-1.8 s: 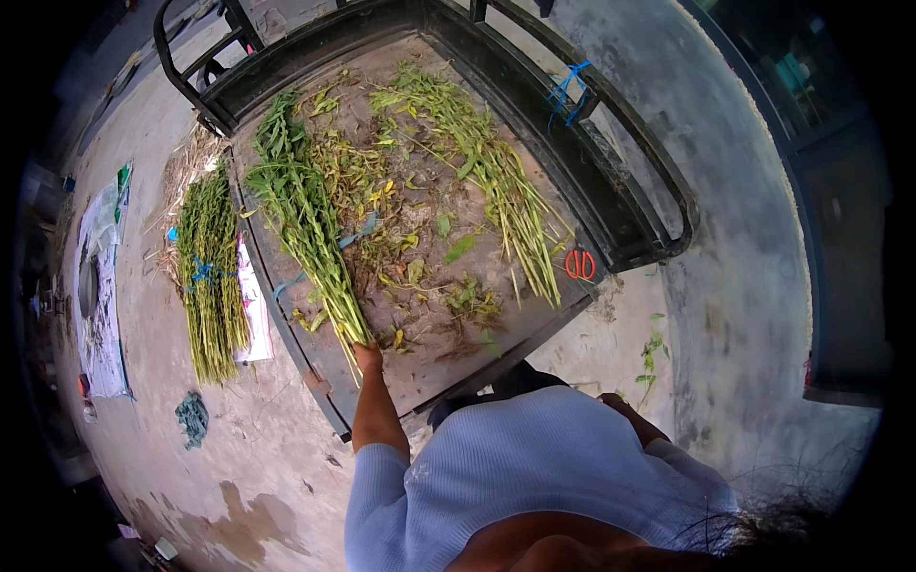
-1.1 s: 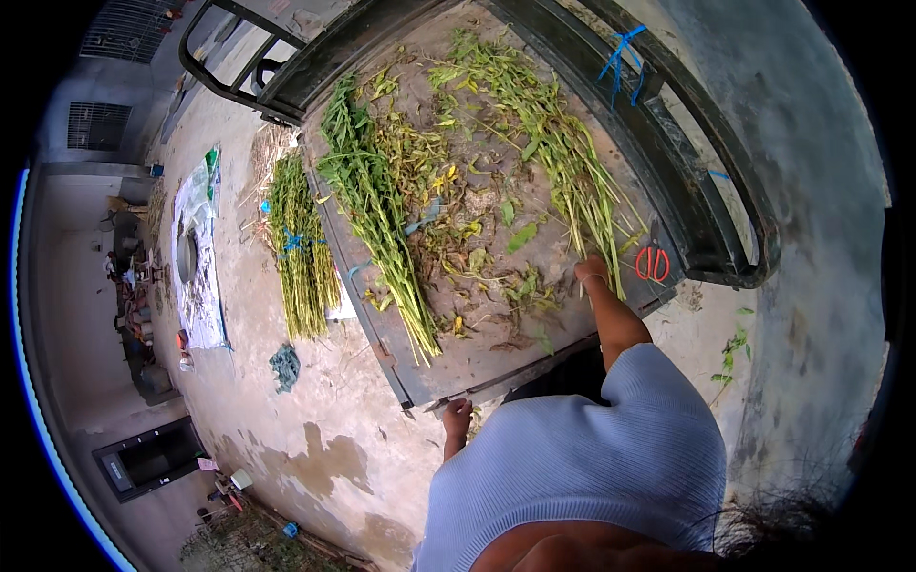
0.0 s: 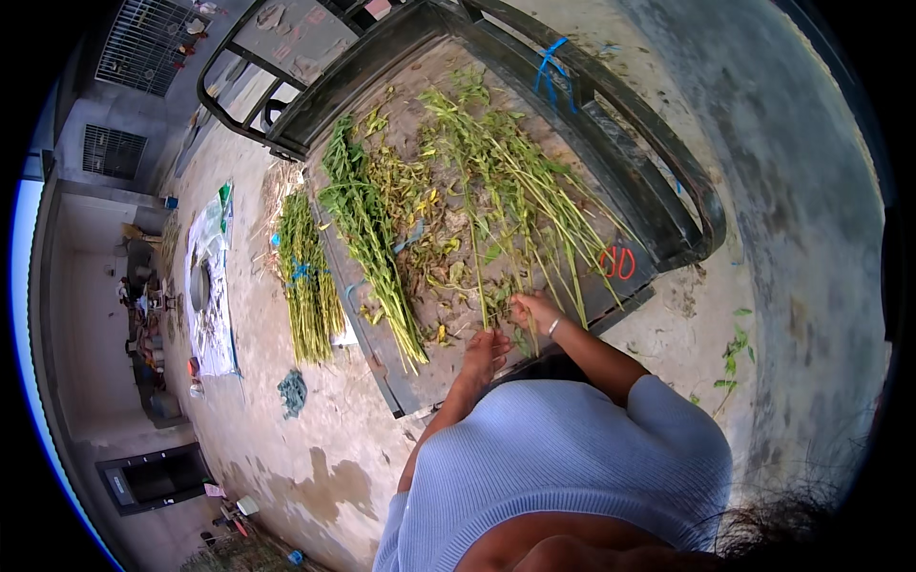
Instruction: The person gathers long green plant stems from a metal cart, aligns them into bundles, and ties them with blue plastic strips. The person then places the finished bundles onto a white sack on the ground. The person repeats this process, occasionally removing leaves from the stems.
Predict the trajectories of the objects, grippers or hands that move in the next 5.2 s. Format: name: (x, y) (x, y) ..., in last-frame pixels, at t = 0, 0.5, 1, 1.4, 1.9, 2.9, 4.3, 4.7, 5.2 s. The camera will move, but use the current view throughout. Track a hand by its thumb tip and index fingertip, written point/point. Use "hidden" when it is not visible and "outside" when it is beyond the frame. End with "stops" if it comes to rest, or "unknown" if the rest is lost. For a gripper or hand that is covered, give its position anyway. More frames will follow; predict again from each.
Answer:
bunch of long green stems: (487, 222) (483, 220) (481, 211) (486, 221) (486, 213) (425, 229) (468, 238) stops
left hand: (489, 327)/(500, 331) (488, 324)/(494, 329) (477, 341)/(480, 345) (490, 346)/(490, 347) (496, 352)/(489, 351) (419, 346)/(417, 357) (487, 345)/(489, 348) (490, 345)/(494, 343) (494, 349)/(498, 344)
right hand: (515, 296)/(511, 303) (496, 315)/(512, 320) (487, 318)/(490, 322) (490, 308)/(506, 299) (494, 269)/(501, 266) (707, 394)/(707, 397) (562, 306)/(562, 304) (499, 329)/(503, 325) (582, 245)/(593, 229)

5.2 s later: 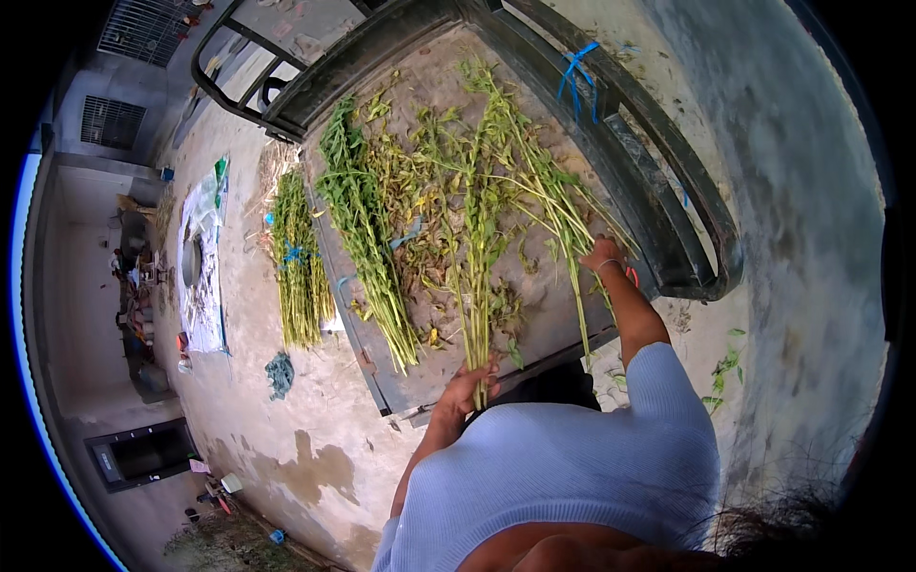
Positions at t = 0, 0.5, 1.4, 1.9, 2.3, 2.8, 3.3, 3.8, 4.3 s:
left hand: (488, 365)/(492, 359) (483, 355)/(491, 360) (493, 343)/(493, 348) (493, 352)/(492, 355) (488, 356)/(491, 357) (498, 350)/(500, 354) (509, 343)/(512, 349) stops
right hand: (586, 258)/(599, 241) (553, 258)/(552, 268) (501, 368)/(511, 370) (502, 338)/(507, 338) (588, 255)/(593, 243) (569, 310)/(579, 299) (503, 332)/(513, 338) (549, 262)/(549, 271) (577, 349)/(589, 341)

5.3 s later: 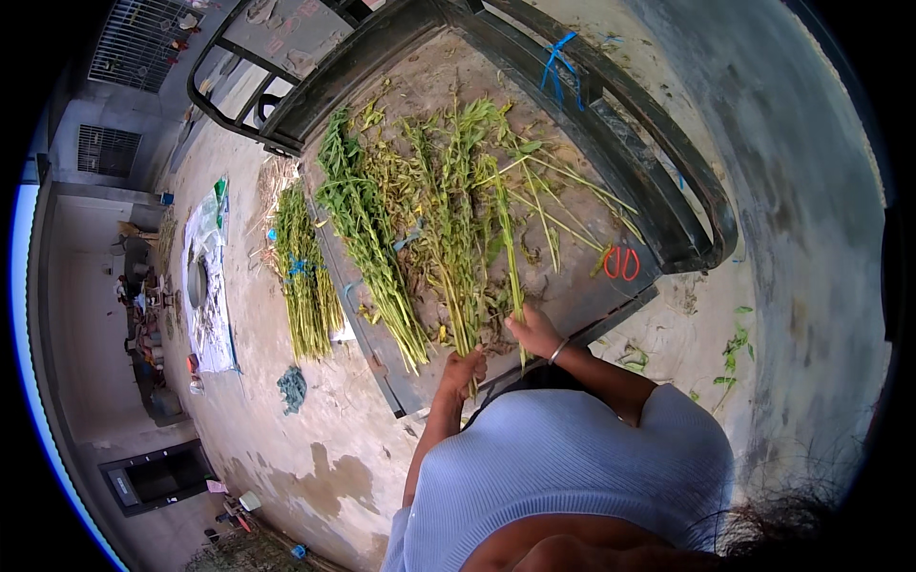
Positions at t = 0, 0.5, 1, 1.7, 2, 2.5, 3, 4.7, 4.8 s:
bunch of long green stems: (457, 243) (449, 250) (410, 265) (394, 285) (399, 299) (380, 366) (364, 425) (395, 250) (394, 251)
left hand: (480, 348)/(477, 358) (481, 356)/(481, 356) (423, 421)/(430, 411) (399, 504)/(405, 480) (400, 524)/(405, 498) (398, 558)/(399, 537) outside/(354, 569) (429, 330)/(414, 334) (430, 331)/(413, 335)
right hand: (509, 323)/(516, 318) (477, 339)/(483, 337) (504, 278)/(502, 275) (505, 206)/(517, 188) (475, 187)/(501, 149) (566, 198)/(570, 204) (625, 217)/(630, 220) unknown

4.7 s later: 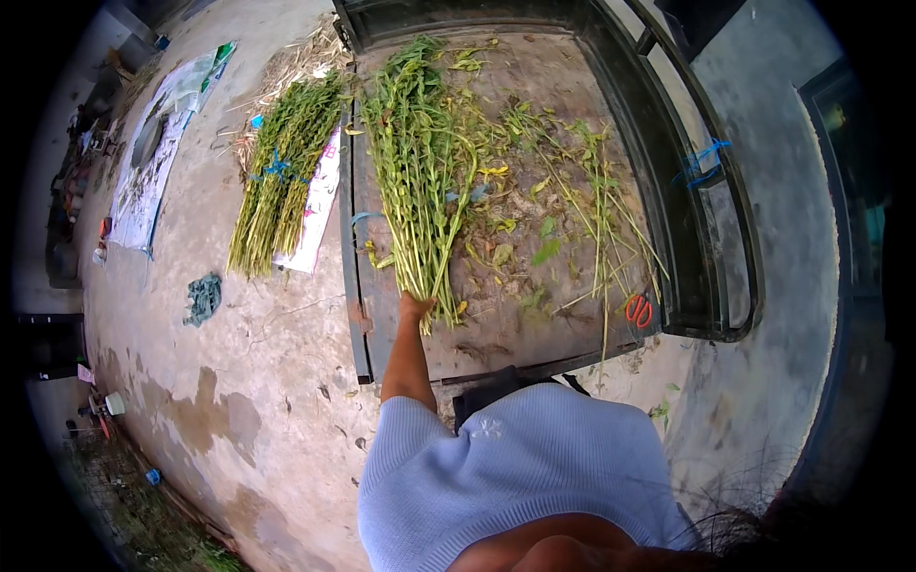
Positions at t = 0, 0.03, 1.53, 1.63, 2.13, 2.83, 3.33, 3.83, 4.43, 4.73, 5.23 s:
bunch of thin green stems: (601, 222) (601, 222) (601, 222) (601, 222) (601, 222) (601, 222) (601, 222) (601, 222) (572, 290) (561, 295) (567, 297)
left hand: (436, 299)/(410, 296) (436, 300)/(410, 297) (600, 342)/(595, 340) (586, 344)/(583, 341) (542, 328)/(545, 339) (539, 336)/(540, 337) (533, 344)/(538, 361) (546, 371)/(543, 368) (559, 339)/(560, 350) (548, 348)/(551, 356) (558, 351)/(561, 354)

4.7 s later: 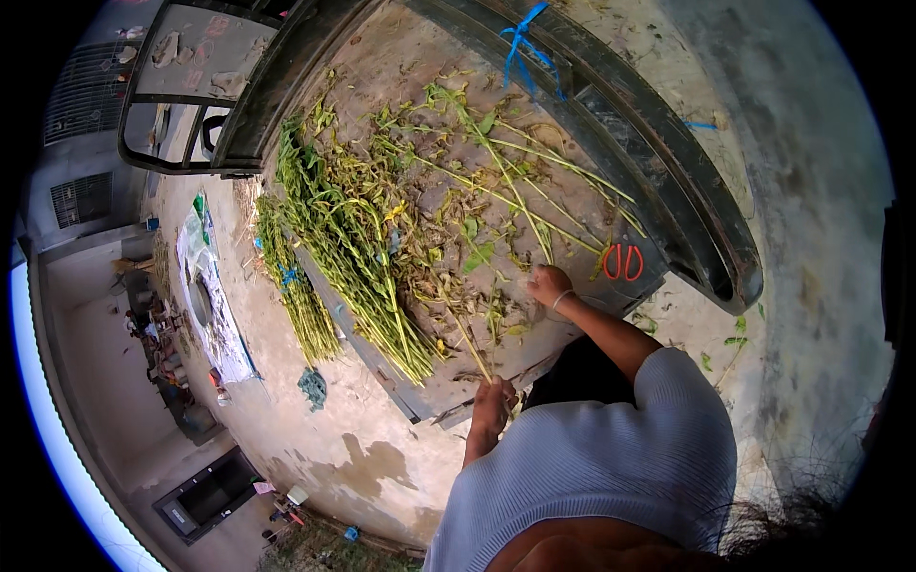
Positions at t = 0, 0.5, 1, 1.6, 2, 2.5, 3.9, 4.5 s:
bunch of thin green stems: (471, 336) (475, 336) (472, 300) (466, 295) (455, 291) (464, 262) (469, 251) (483, 291)
left hand: (497, 378)/(502, 385) (504, 380)/(508, 383) (513, 360)/(520, 367) (503, 363)/(509, 368) (497, 358)/(511, 368) (510, 350)/(517, 353) (512, 380)/(506, 369) (458, 475)/(452, 459)
right hand: (529, 288)/(536, 284) (526, 308)/(532, 302) (557, 278)/(563, 266) (577, 238)/(579, 230) (559, 265)/(564, 261) (541, 342)/(553, 337) (492, 348)/(499, 350) (437, 375)/(428, 366)

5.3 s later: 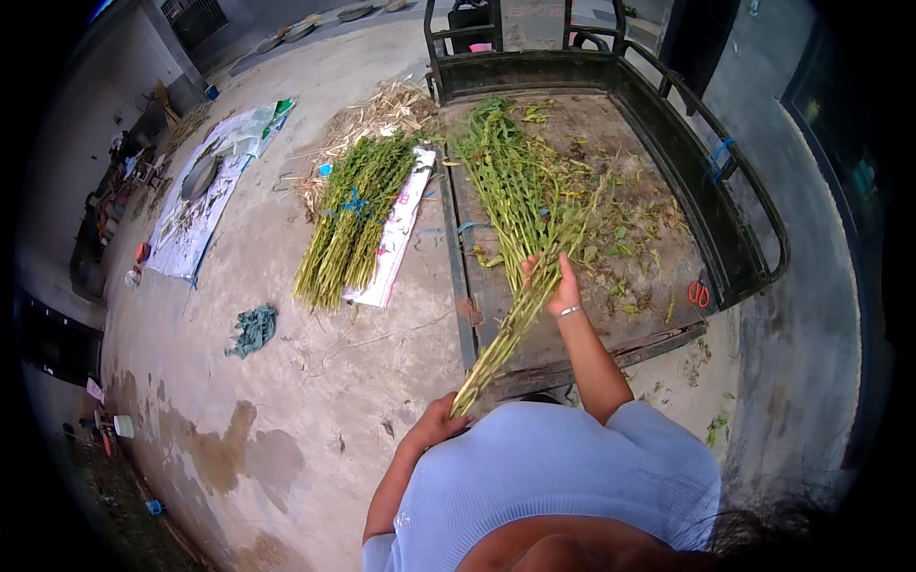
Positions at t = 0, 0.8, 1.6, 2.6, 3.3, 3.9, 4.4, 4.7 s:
bunch of thin green stems: (537, 293) (386, 223) (467, 111) (503, 197) hidden hidden hidden hidden
blue plastic strip: (471, 226) (471, 226) (471, 226) (471, 226) (471, 226) (572, 175) (545, 175) (537, 188)
left hand: (473, 418)/(470, 402) (395, 270)/(394, 277) (469, 181)/(476, 180) (501, 194)/(499, 193) (509, 204)/(530, 203) (505, 220)/(534, 213) (518, 219)/(530, 213) (503, 214)/(523, 194)
right hand: (565, 254)/(547, 258) (434, 313)/(434, 304) (453, 196)/(475, 182) (528, 273)/(540, 265) (546, 223)/(563, 235) (560, 218)/(568, 222) (520, 192)/(524, 193) (513, 219)/(514, 224)

